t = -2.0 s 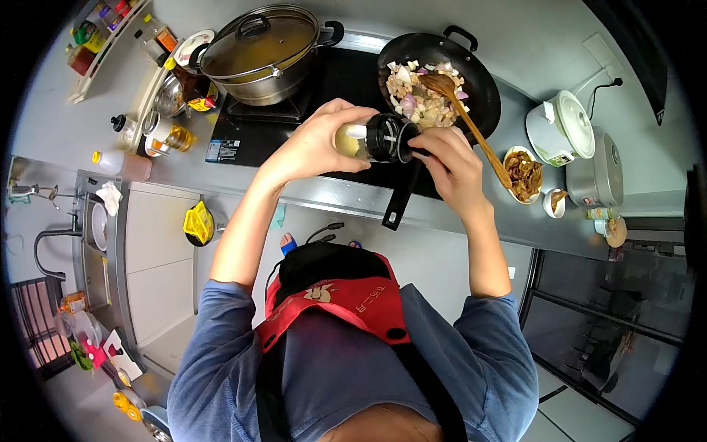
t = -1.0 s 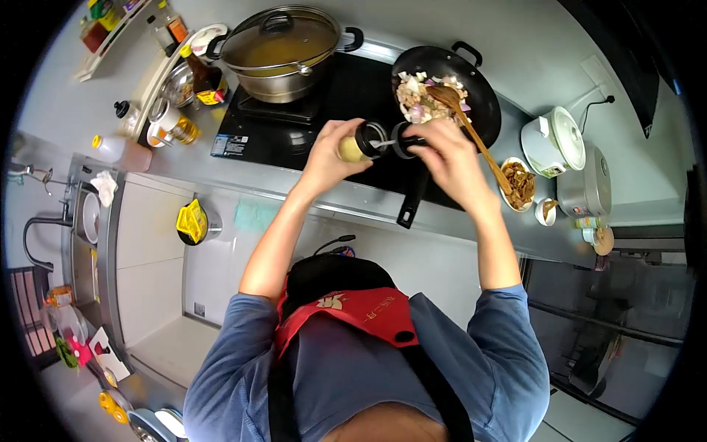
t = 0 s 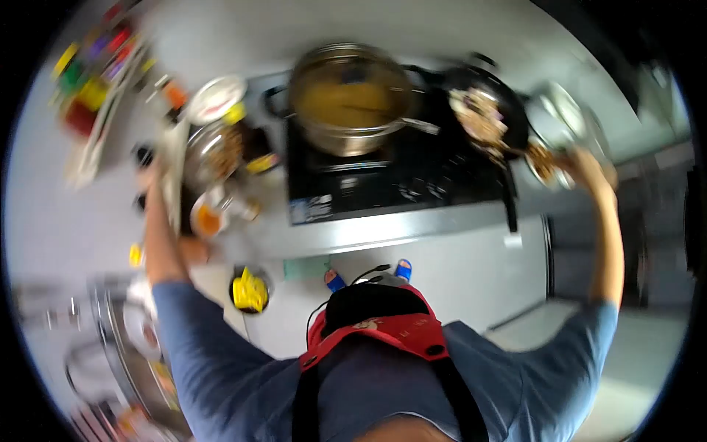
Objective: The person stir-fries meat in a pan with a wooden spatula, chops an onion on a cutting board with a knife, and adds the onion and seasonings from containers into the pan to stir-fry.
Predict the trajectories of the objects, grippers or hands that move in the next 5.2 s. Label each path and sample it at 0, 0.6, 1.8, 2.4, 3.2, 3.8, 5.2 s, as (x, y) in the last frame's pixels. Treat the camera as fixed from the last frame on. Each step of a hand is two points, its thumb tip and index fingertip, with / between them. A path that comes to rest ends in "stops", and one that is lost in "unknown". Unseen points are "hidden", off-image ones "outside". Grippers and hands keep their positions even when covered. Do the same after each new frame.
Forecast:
glass jar of yellow seasoning: (151, 160) (160, 173) stops
wooden spatula: (519, 151) (504, 124) (507, 107) (505, 127) (503, 137) (495, 116) (490, 137)
left hand: (162, 156)/(147, 163) (167, 164)/(159, 173) (223, 284)/(201, 282) (215, 255)/(205, 247) (173, 279)/(164, 269) (189, 171)/(175, 157) (249, 126)/(229, 117)
right hand: (555, 160)/(561, 162) (524, 145)/(526, 142) (537, 128)/(536, 124) (542, 160)/(546, 159) (539, 164)/(543, 165) (518, 144)/(521, 143) (485, 182)/(489, 162)

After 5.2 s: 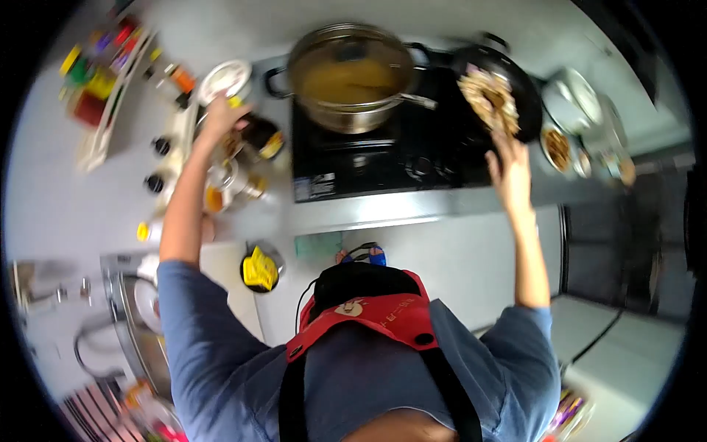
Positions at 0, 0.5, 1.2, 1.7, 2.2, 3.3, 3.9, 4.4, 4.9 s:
wooden spatula: (499, 117) (498, 124) (498, 124) (501, 123) (507, 139) hidden (497, 127) stops
dark sauce bottle with yellow cap: (258, 133) (257, 135) (465, 264) (564, 191) (566, 155) (566, 118) (299, 219) (257, 127) (256, 126)
left hand: (250, 106)/(232, 98) (259, 124)/(242, 115) (492, 245)/(490, 237) (512, 162)/(494, 161) (516, 164)/(502, 176) (588, 204)/(587, 128) (239, 245)/(225, 203) (152, 239)/(139, 229) (160, 195)/(149, 172)
right hand: (488, 161)/(492, 139) (249, 145)/(254, 126) (465, 233)/(475, 232) (557, 157)/(562, 162) (556, 127)/(560, 132) (543, 124)/(545, 110) (264, 226)/(263, 215) (237, 123)/(243, 116) (236, 115)/(243, 110)

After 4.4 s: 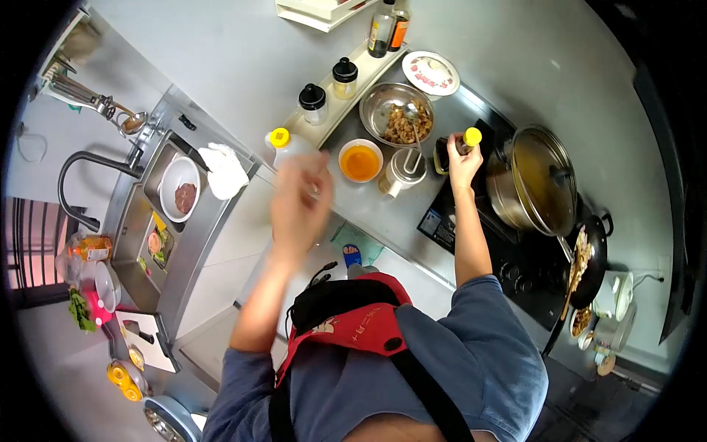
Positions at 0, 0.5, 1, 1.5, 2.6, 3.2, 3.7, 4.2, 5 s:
glass jar of white seasoning: (315, 110) (321, 111) (327, 92) (430, 212) (575, 345) (602, 305) (601, 291) (600, 302) (580, 319)
black jar lid with attached spoon: (312, 97) (318, 99) (329, 80) (465, 249) (582, 357) (613, 319) (610, 286) (601, 296) (595, 323)
left hand: (334, 181)/(328, 155) (312, 113)/(320, 82) (331, 99)/(333, 68) (427, 243)/(465, 199) (571, 358)/(595, 349) (599, 317)/(617, 303) (599, 302)/(614, 283) (596, 311)/(614, 292) (576, 330)/(597, 309)
right hand: (452, 138)/(460, 138) (451, 127)/(457, 128) (428, 136)/(432, 122) (460, 267)/(488, 254) (586, 363)/(588, 359) (617, 326)/(615, 322) (614, 291)/(611, 291) (605, 300)/(602, 300) (599, 331)/(605, 322)

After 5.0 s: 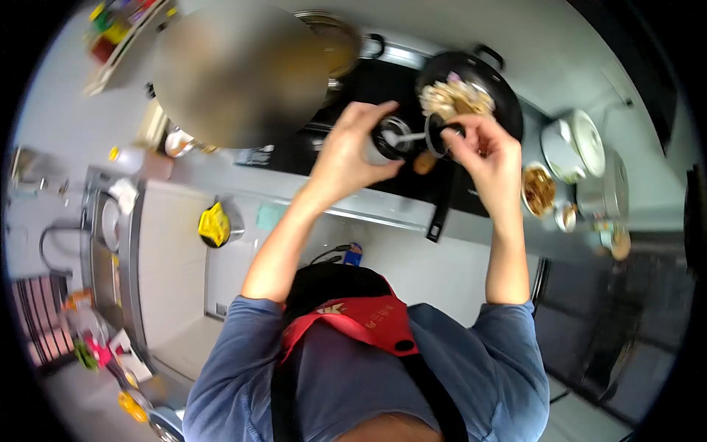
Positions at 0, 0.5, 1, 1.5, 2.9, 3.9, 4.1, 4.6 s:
glass jar of white seasoning: (386, 140) (199, 114) (139, 116) (144, 117) (147, 130) stops
black jar lid with attached spoon: (436, 135) (87, 129) (129, 107) (134, 111) (136, 124) stops
wooden spatula: (432, 149) (442, 121) (469, 136) (491, 127) (476, 116) (485, 123) (497, 155) (488, 141)
left hand: (393, 162)/(395, 106) (119, 142)/(101, 111) (137, 113)/(136, 99) (140, 117)/(137, 97) (113, 125)/(113, 107) (116, 239)/(113, 230) (122, 244)/(119, 235) (128, 249)/(127, 241)
right hand: (450, 140)/(451, 119) (413, 161)/(413, 130) (498, 187)/(495, 173) (510, 152)/(512, 148) (508, 146)/(507, 145) (520, 166)/(513, 151) (550, 201)/(539, 183) (528, 178)/(521, 165)

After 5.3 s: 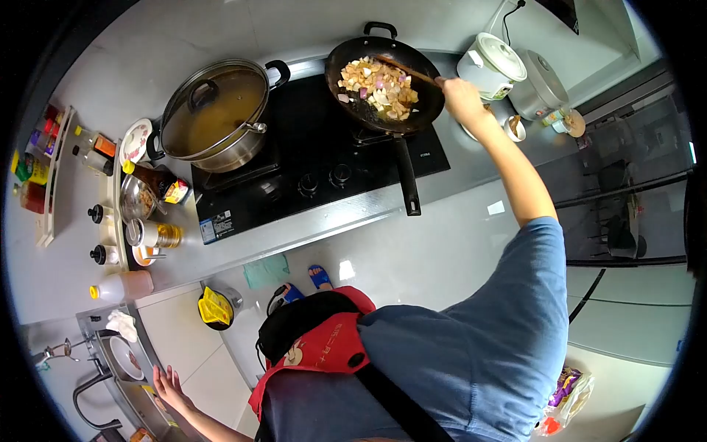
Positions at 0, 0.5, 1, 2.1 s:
wooden spatula: (413, 73) (445, 111) (425, 82) (411, 86)
left hand: (159, 375)/(154, 368) (168, 330)/(167, 322) (198, 345)/(196, 337) (307, 394)/(300, 388)
right hand: (450, 94)/(445, 89) (498, 100)/(496, 108) (471, 94)/(470, 87) (458, 95)/(441, 84)

